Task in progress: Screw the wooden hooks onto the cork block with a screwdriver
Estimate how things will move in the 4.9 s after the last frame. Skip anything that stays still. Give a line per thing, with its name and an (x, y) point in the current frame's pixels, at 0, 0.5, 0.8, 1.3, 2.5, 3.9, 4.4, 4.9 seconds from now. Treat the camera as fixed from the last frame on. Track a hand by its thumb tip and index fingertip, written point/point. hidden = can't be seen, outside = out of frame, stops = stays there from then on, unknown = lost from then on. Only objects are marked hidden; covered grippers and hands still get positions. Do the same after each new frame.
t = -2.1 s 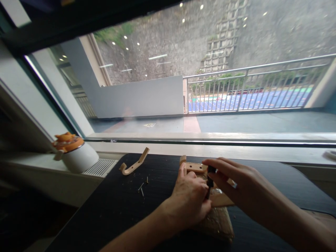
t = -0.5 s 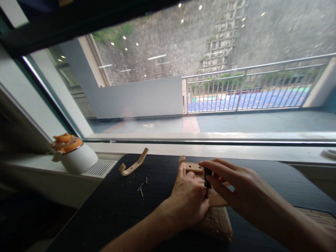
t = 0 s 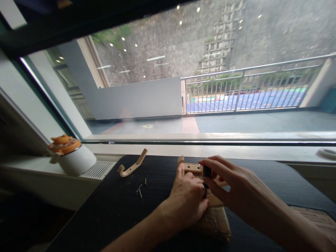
left hand: (211, 199)/(210, 194) (210, 199)/(206, 199) (211, 199)/(209, 195) (211, 199)/(210, 194) (211, 205)/(205, 201) (210, 203)/(208, 199) (209, 200)/(208, 197) (209, 198)/(210, 191)
right hand: (207, 175)/(198, 167) (209, 173)/(202, 166) (211, 176)/(198, 167) (211, 175)/(198, 164) (209, 175)/(201, 169) (210, 174)/(195, 166) (210, 177)/(196, 175) (202, 170)/(190, 167)

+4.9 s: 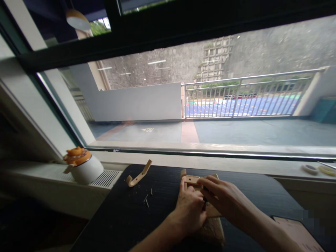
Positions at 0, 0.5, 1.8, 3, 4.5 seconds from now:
right hand: (203, 189)/(193, 184) (207, 192)/(194, 188) (208, 192)/(199, 193) (209, 197)/(198, 196) (209, 194)/(195, 189)

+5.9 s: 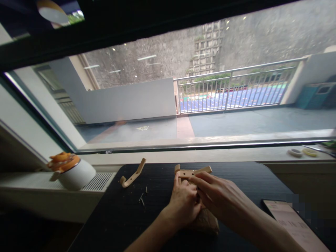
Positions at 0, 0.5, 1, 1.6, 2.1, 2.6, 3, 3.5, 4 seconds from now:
black-handled screwdriver: (198, 195) (198, 194) (199, 194) (199, 195) (199, 195) (198, 193) (200, 191) (210, 201) (209, 204)
left hand: (203, 201)/(207, 191) (202, 203)/(204, 198) (202, 203)/(204, 196) (202, 203)/(202, 201) (201, 206)/(203, 198) (204, 206)/(203, 197) (202, 207)/(199, 203) stops
right hand: (201, 190)/(189, 187) (198, 187)/(188, 184) (201, 189)/(190, 189) (202, 191)/(195, 195) (199, 188)/(195, 193) (196, 183)/(192, 186) (198, 184)/(195, 184) (213, 201)/(207, 206) (213, 205)/(209, 211)

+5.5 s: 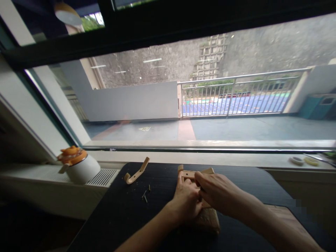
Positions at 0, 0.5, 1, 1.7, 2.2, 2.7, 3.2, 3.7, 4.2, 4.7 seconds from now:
left hand: (205, 201)/(205, 197) (203, 200)/(206, 195) (205, 200)/(208, 192) (203, 201)/(204, 197) (204, 201)/(205, 197) (204, 201)/(204, 198) (205, 205)/(204, 198) (206, 203)/(205, 195) (207, 204)/(204, 196) (200, 209)/(200, 198)
right hand: (204, 189)/(198, 186) (202, 186)/(196, 187) (202, 186)/(196, 188) (202, 186)/(196, 188) (204, 185)/(195, 186) (205, 188)/(195, 185) (206, 187)/(198, 187) (205, 190)/(199, 193) (204, 187)/(199, 189) (209, 191)/(208, 198)

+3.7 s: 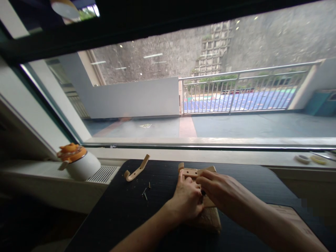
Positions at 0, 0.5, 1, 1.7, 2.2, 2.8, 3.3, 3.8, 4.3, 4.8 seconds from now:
left hand: (208, 203)/(206, 194) (208, 204)/(206, 195) (202, 208)/(201, 197) (200, 199)/(198, 203) (200, 198)/(197, 203) (199, 198)/(199, 198) (199, 199)/(198, 197) (205, 204)/(204, 195) (205, 204)/(202, 198) (206, 204)/(202, 200)
right hand: (207, 189)/(200, 192) (206, 186)/(200, 189) (211, 191)/(209, 198) (206, 184)/(206, 193) (201, 183)/(203, 187) (200, 185)/(199, 188) (201, 186)/(201, 190) (206, 188)/(197, 185) (206, 185)/(195, 181) (205, 183)/(196, 184)

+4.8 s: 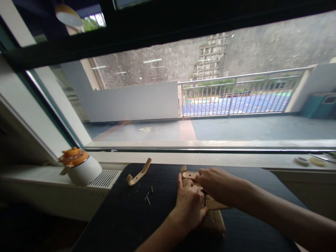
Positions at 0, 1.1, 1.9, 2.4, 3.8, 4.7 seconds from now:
left hand: (210, 207)/(206, 203) (211, 205)/(207, 200) (205, 202)/(208, 195) (207, 199)/(211, 188) (209, 207)/(206, 203) (209, 206)/(207, 200)
right hand: (208, 186)/(200, 187) (210, 188)/(204, 187) (209, 184)/(202, 183) (208, 189)/(201, 190) (212, 185)/(208, 186) (210, 186)/(206, 185)

